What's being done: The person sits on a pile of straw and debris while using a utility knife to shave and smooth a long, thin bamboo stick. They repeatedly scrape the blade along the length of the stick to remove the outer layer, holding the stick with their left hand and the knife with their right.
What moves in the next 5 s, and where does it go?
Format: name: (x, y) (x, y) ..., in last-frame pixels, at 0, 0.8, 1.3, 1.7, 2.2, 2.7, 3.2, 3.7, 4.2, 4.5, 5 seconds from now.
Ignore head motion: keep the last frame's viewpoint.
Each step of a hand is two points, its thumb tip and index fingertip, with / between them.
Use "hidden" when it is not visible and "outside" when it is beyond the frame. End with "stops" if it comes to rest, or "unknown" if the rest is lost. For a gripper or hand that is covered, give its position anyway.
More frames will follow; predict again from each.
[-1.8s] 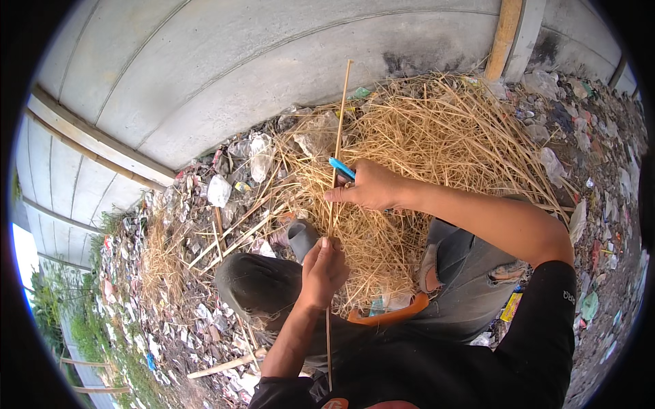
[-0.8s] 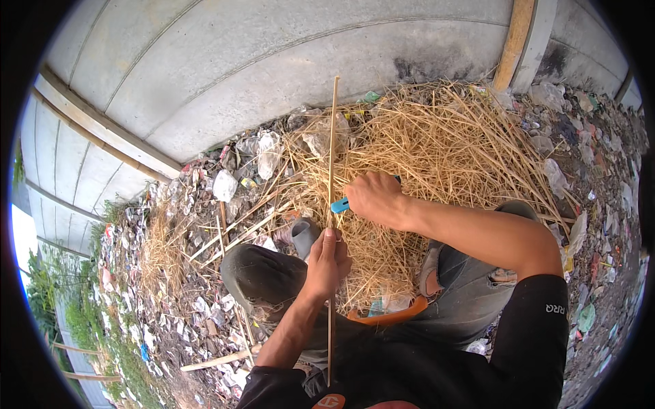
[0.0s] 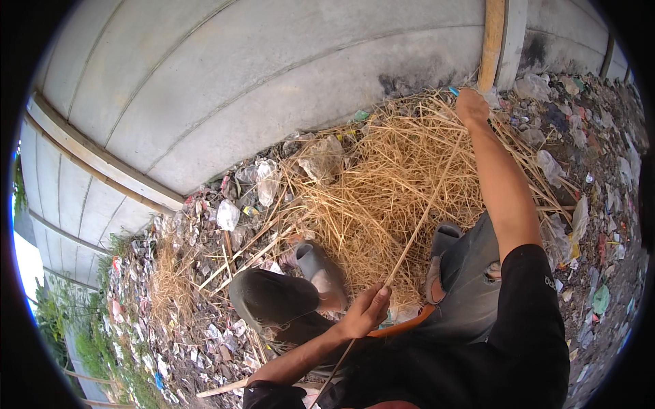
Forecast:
long thin bamboo stick: (392, 277) (338, 246) (326, 249) (355, 268) (344, 255) (337, 245) (353, 218) (353, 214) (355, 212) (360, 212) (386, 229)
blue utility knife: (457, 94) (375, 123) (341, 236) (397, 121) (401, 86) (351, 163) (384, 114) (383, 113) (386, 111) (397, 101) (444, 70)
left hand: (386, 291)/(387, 301) (336, 254)/(343, 271) (325, 255)/(334, 267) (359, 279)/(359, 290) (334, 265)/(350, 278) (327, 260)/(352, 264) (342, 264)/(361, 260) (335, 263)/(359, 259) (343, 266)/(359, 259) (348, 269)/(360, 261) (360, 307)/(360, 297)
right hand: (465, 98)/(465, 103) (385, 134)/(390, 136) (350, 230)/(358, 232) (405, 126)/(408, 132) (383, 95)/(395, 103) (327, 192)/(358, 192) (350, 116)/(357, 128) (347, 119)/(367, 131) (348, 117)/(375, 126) (360, 99)/(370, 112) (418, 47)/(411, 59)

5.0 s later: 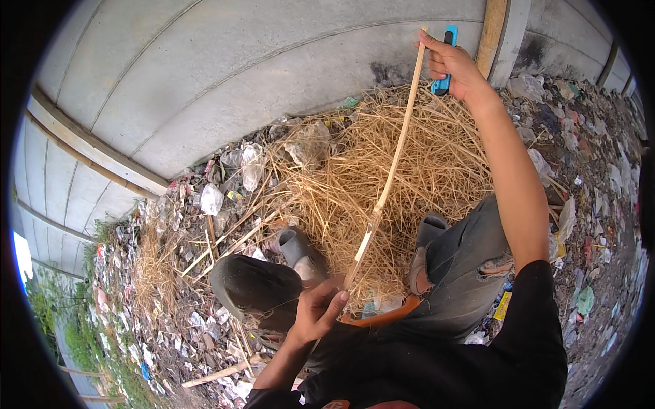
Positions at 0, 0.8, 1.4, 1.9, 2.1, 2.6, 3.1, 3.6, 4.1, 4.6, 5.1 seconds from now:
long thin bamboo stick: (377, 215) (176, 172) (305, 211) (326, 216) (315, 202) (298, 201) (302, 207) (297, 212) (307, 206) (330, 222) (303, 241)
blue utility knife: (446, 59) (345, 132) (354, 129) (368, 104) (364, 119) (319, 199) (318, 183) (358, 111) (324, 197) (353, 131) (401, 83)
left hand: (346, 294)/(347, 284) (154, 249)/(155, 220) (349, 306)/(346, 272) (321, 270)/(338, 259) (316, 237)/(328, 232) (306, 214)/(311, 203) (311, 224)/(308, 210) (299, 230)/(302, 209) (310, 216)/(314, 211) (337, 246)/(339, 231) (302, 265)/(305, 247)
right hand: (421, 33)/(413, 45) (306, 151)/(314, 151) (323, 112)/(328, 136) (343, 82)/(347, 109) (335, 114)/(348, 126) (332, 205)/(338, 202) (327, 177)/(337, 181) (370, 121)/(373, 126) (337, 197)/(344, 198) (362, 132)/(367, 140) (408, 94)/(411, 99)

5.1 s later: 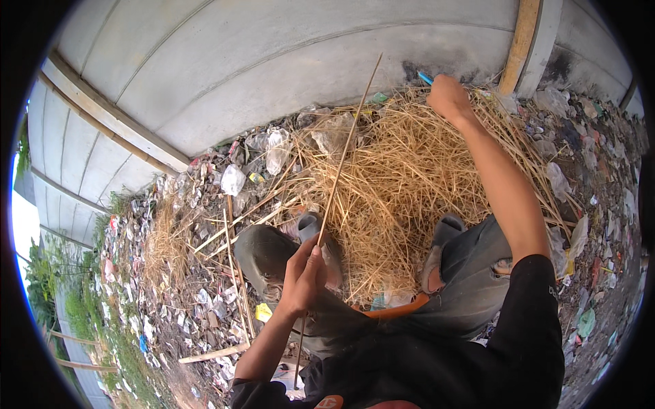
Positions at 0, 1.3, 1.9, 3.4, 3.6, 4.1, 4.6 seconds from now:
long thin bamboo stick: (323, 225) (364, 210) (306, 208) (354, 246) (310, 238) (326, 169) (336, 186)
blue utility knife: (430, 82) (418, 72) (496, 74) (478, 75) (490, 82) (349, 155) (357, 137)
left hand: (320, 248)/(325, 232) (362, 241)/(362, 218) (302, 268)/(312, 243) (327, 299)/(329, 274) (291, 303)/(297, 279) (330, 188)/(336, 174) (342, 205)/(340, 188)
right hand: (436, 93)/(438, 98) (420, 83)/(423, 85) (492, 85)/(497, 88) (483, 83)/(483, 88) (494, 88)/(495, 92) (362, 157)/(366, 158) (368, 135)/(374, 144)

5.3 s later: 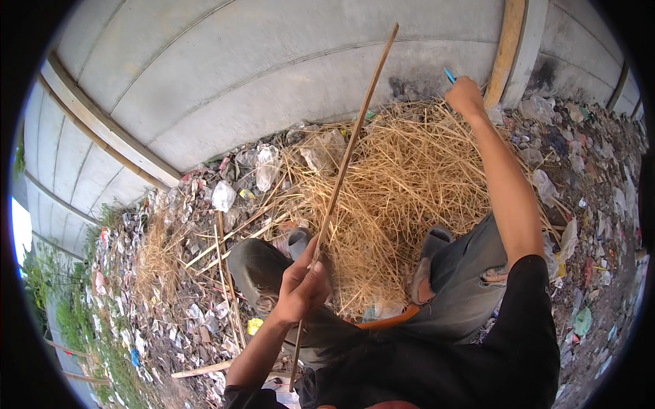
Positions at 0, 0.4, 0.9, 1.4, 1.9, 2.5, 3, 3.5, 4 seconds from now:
long thin bamboo stick: (325, 223) (327, 180) (337, 205) (352, 265) (337, 222) (329, 217) (332, 199) (318, 206) (331, 239)
blue utility knife: (452, 80) (344, 166) (358, 132) (475, 91) (423, 84) (382, 110) (392, 99) (355, 147) (418, 90)
left hand: (321, 265)/(323, 238) (331, 197)/(326, 172) (343, 218)/(337, 192) (330, 307)/(332, 276) (325, 272)/(334, 245) (326, 225)/(337, 207) (341, 175)/(351, 152) (334, 171)/(342, 157) (347, 225)/(357, 206)
right hand: (452, 93)/(455, 96) (356, 168)/(360, 170) (367, 135)/(370, 143) (475, 96)/(477, 100) (397, 65)/(402, 81) (350, 98)/(353, 110) (371, 75)/(364, 92) (366, 157)/(372, 156) (420, 104)/(421, 108)

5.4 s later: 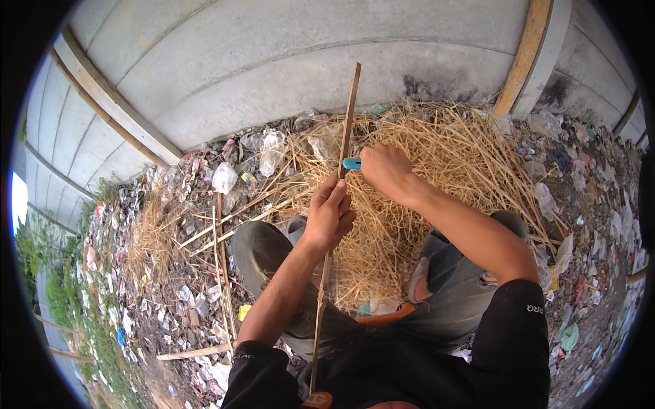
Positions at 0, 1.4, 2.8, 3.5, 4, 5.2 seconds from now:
long thin bamboo stick: (332, 230) (290, 220) (343, 233) (340, 223) (354, 223) (341, 204)
blue utility knife: (359, 164) (434, 69) (417, 135) (408, 137) (403, 137) (361, 195)
left hand: (340, 181)/(349, 176) (289, 218)/(296, 198) (349, 224)/(354, 207) (340, 216)/(357, 208) (353, 225)/(368, 215) (336, 200)/(348, 208)
right hand: (369, 161)/(373, 166) (433, 84)/(438, 90) (396, 136)/(409, 141) (380, 148)/(401, 161) (373, 142)/(388, 149) (373, 195)/(379, 198)

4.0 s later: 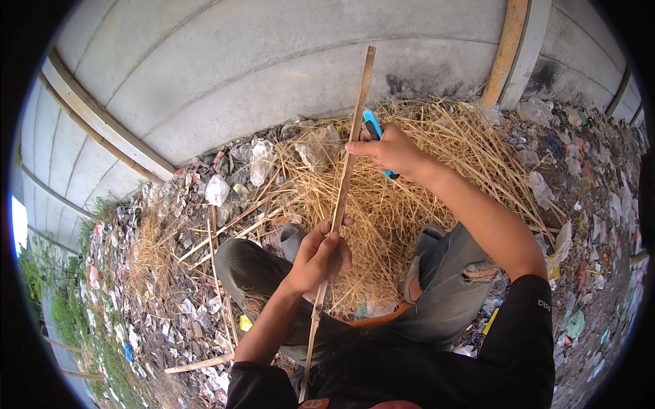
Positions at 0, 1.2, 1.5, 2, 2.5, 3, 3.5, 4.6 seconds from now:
long thin bamboo stick: (335, 230) (322, 211) (314, 214) (368, 262) (300, 215) (302, 197) (300, 202) (284, 175)
blue utility knife: (379, 140) (343, 200) (332, 187) (431, 78) (431, 82) (324, 196) (320, 194) (311, 160)
left hand: (334, 232)/(349, 220) (317, 208)/(329, 215) (309, 201)/(321, 208) (355, 276)/(362, 291) (294, 236)/(309, 249) (297, 206)/(304, 191) (298, 203)/(301, 185) (279, 165)/(291, 147)
right hand: (348, 147)/(364, 153) (355, 200)/(362, 202) (341, 178)/(349, 182) (426, 90)/(428, 95) (415, 92)/(428, 100) (333, 198)/(338, 199) (328, 191)/(334, 192) (325, 164)/(325, 164)

